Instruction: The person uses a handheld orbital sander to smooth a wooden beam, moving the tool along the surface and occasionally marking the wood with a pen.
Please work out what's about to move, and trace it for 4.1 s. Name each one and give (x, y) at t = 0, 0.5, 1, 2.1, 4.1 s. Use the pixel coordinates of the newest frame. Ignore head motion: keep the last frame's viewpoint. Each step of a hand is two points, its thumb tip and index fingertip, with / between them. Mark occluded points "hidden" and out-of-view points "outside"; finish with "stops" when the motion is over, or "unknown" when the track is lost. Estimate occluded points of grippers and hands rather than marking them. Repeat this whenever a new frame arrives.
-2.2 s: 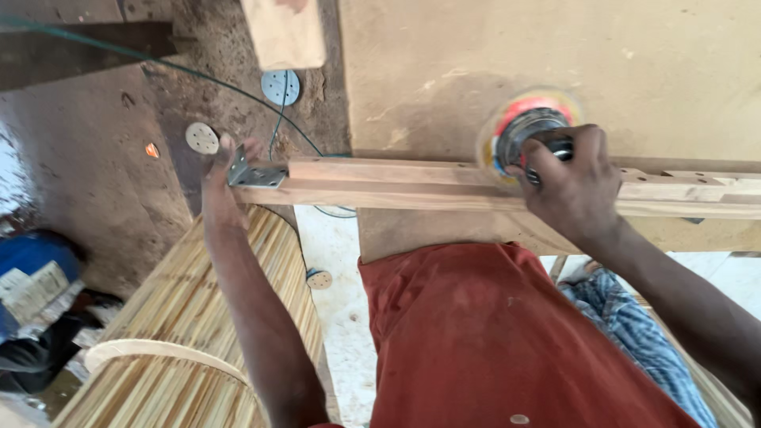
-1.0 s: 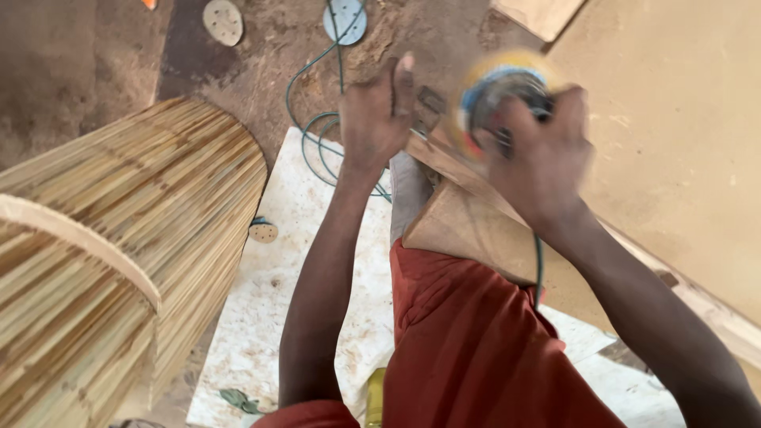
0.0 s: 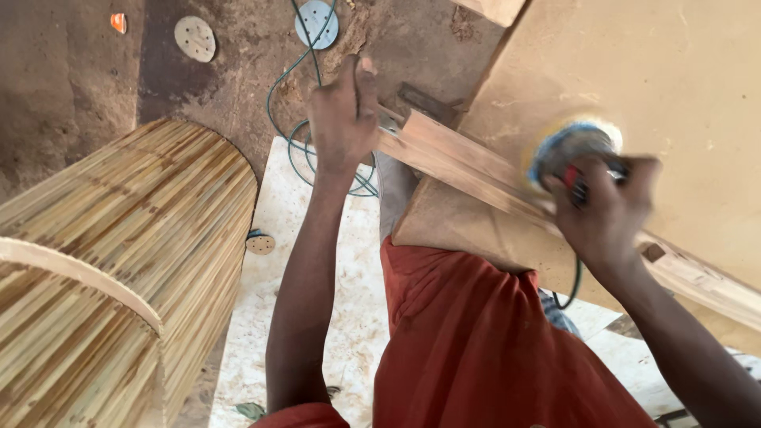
orbital sander: (573, 160) (598, 184) (690, 231) outside outside
long wooden beam with metal bracket: (678, 273) (745, 307) outside (634, 264) outside
left hand: (365, 64)/(369, 71) (399, 87)/(393, 87) (394, 85)/(404, 80) (385, 124)/(387, 125) (691, 176)/(645, 173)
right hand: (556, 178)/(582, 169) (587, 214)/(593, 190) (668, 250)/(714, 246) outside outside

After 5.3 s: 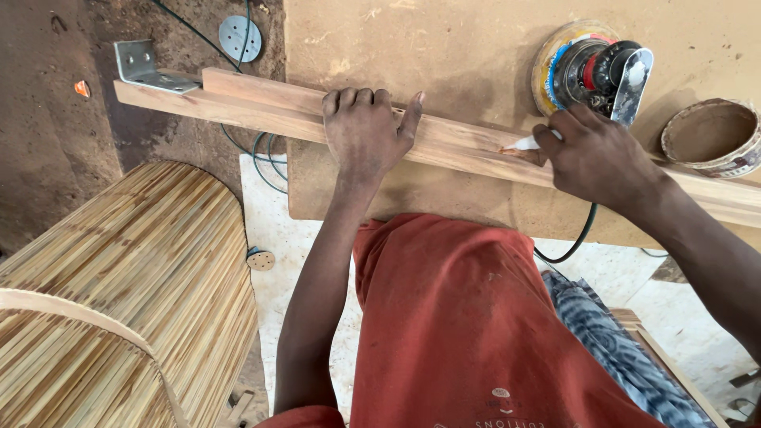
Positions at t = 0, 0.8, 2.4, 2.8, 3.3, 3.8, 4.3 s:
orbital sander: (591, 74) (591, 74) (591, 74) (590, 59) (526, 128) (517, 125) (428, 86)
long wooden beam with metal bracket: (583, 172) (570, 173) (586, 179) (587, 162) (610, 204) (614, 202) (598, 195)
small white glue bottle: (535, 141) (549, 143) (518, 34) stops
left hand: (418, 96)/(381, 109) (420, 97)/(382, 110) (410, 100)/(381, 121) (406, 88)/(377, 104) (357, 104)/(325, 113) (351, 101)/(324, 119) (265, 64)/(184, 70)
right hand: (558, 157)/(543, 135) (574, 152)/(562, 138) unknown

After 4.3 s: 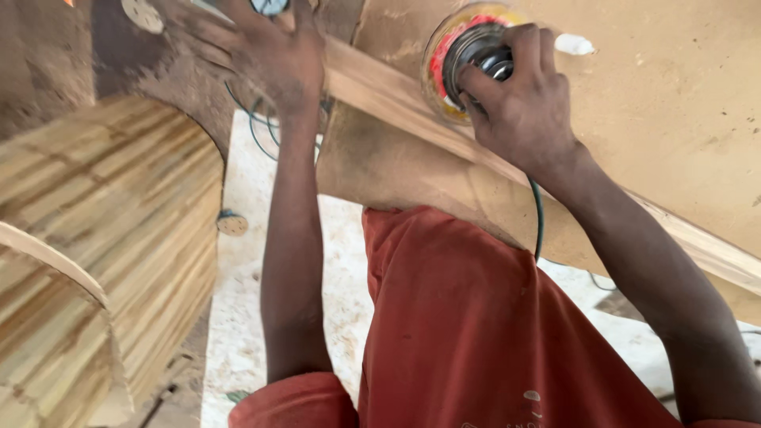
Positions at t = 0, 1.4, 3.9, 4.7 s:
orbital sander: (478, 62) (523, 102) (588, 131) (575, 116)
left hand: outside (317, 86)/(254, 82) unknown
right hand: (469, 96)/(467, 81) (504, 133)/(517, 122) (585, 167)/(587, 162) (574, 157)/(575, 157)

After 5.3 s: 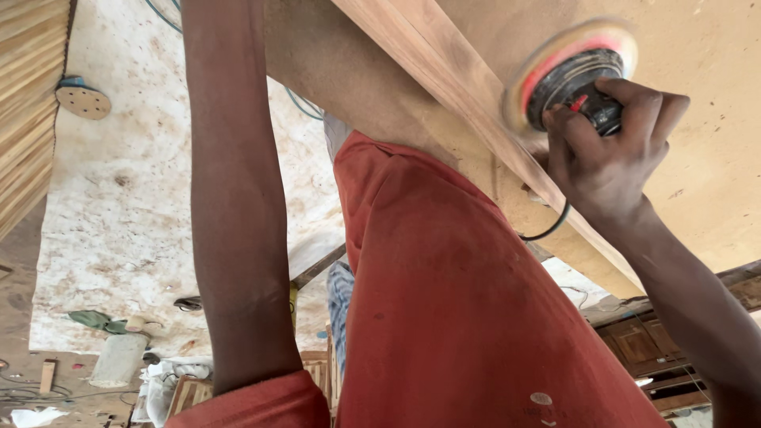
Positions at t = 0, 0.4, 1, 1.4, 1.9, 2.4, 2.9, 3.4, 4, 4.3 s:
orbital sander: (577, 86) (597, 99) (593, 122) (587, 130) (580, 102) outside outside (547, 63) outside outside
long wooden beam with metal bracket: hidden hidden (571, 188) (570, 189) (541, 171) (506, 132) (502, 110) (525, 128) (538, 113) (529, 150)
right hand: (562, 122)/(567, 131) (585, 121)/(589, 134) (578, 145)/(583, 145) (574, 160)/(577, 158) (564, 127)/(569, 131) outside outside (535, 80)/(540, 86) outside (501, 21)/outside

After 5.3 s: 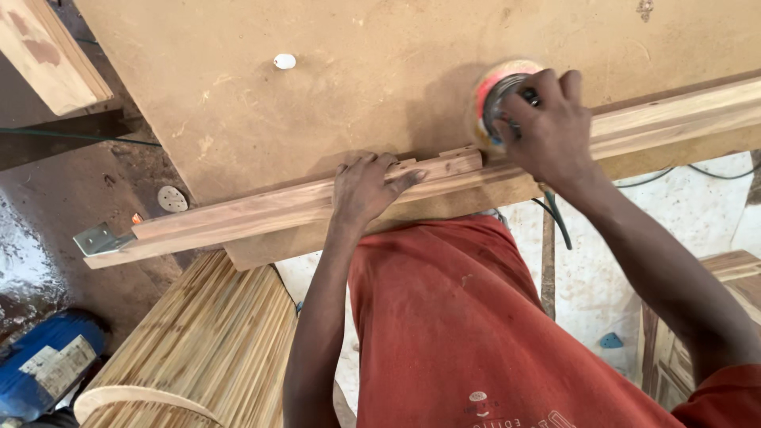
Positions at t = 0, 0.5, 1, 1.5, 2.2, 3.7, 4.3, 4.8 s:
orbital sander: (509, 105) (522, 103) (592, 88) (512, 35) (506, 97) stops
long wooden beam with metal bracket: (440, 170) (444, 170) (453, 171) (459, 169) (463, 177) (455, 177) (456, 177) (463, 178)
small white glue bottle: (284, 61) (284, 61) (284, 61) (284, 61) (443, 128) (500, 178) (540, 156) (609, 86)
left hand: (422, 176)/(396, 163) (425, 172)/(387, 169) (433, 172)/(393, 171) (431, 170)/(391, 166) (428, 169)/(401, 178) (420, 162)/(405, 181) (416, 165)/(402, 175) (418, 164)/(406, 174)
right hand: (504, 124)/(506, 112) (505, 122)/(521, 110) (600, 103)/(610, 90) (481, 56)/(480, 32) (450, 141)/(451, 122) (507, 184)/(506, 171) (541, 162)/(548, 152) (605, 94)/(615, 83)

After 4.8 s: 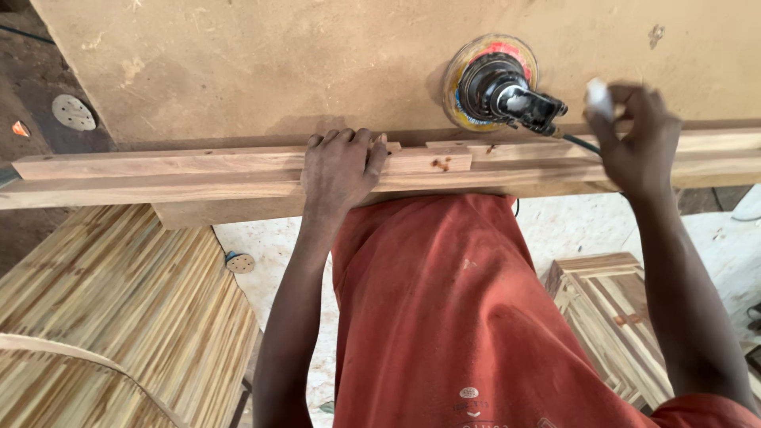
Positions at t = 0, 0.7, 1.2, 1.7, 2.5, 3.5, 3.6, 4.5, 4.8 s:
orbital sander: (495, 86) (495, 86) (573, 70) (590, 90) (577, 92) (550, 96) (546, 96) (538, 97) (537, 90)
long wooden beam with metal bracket: (426, 166) (420, 164) (429, 156) (429, 154) (429, 158) (432, 159) (431, 159) (433, 156) (440, 156)
small white glue bottle: (601, 101) outside stops
left hand: (379, 140)/(364, 149) (371, 139)/(356, 145) (359, 130)/(323, 141) (348, 127)/(317, 146) (348, 130)/(321, 149) (351, 133)/(322, 155) (351, 133)/(323, 151) (353, 132)/(326, 155) (353, 130)/(332, 154)
right hand: (591, 108)/(603, 98) (569, 58)/(593, 51) (562, 89)/(583, 72) (586, 117)/(610, 107) (574, 117)/(588, 109) (544, 116)/(556, 106) (541, 118)/(553, 109) (532, 111)/(544, 102) (533, 107)/(547, 99)

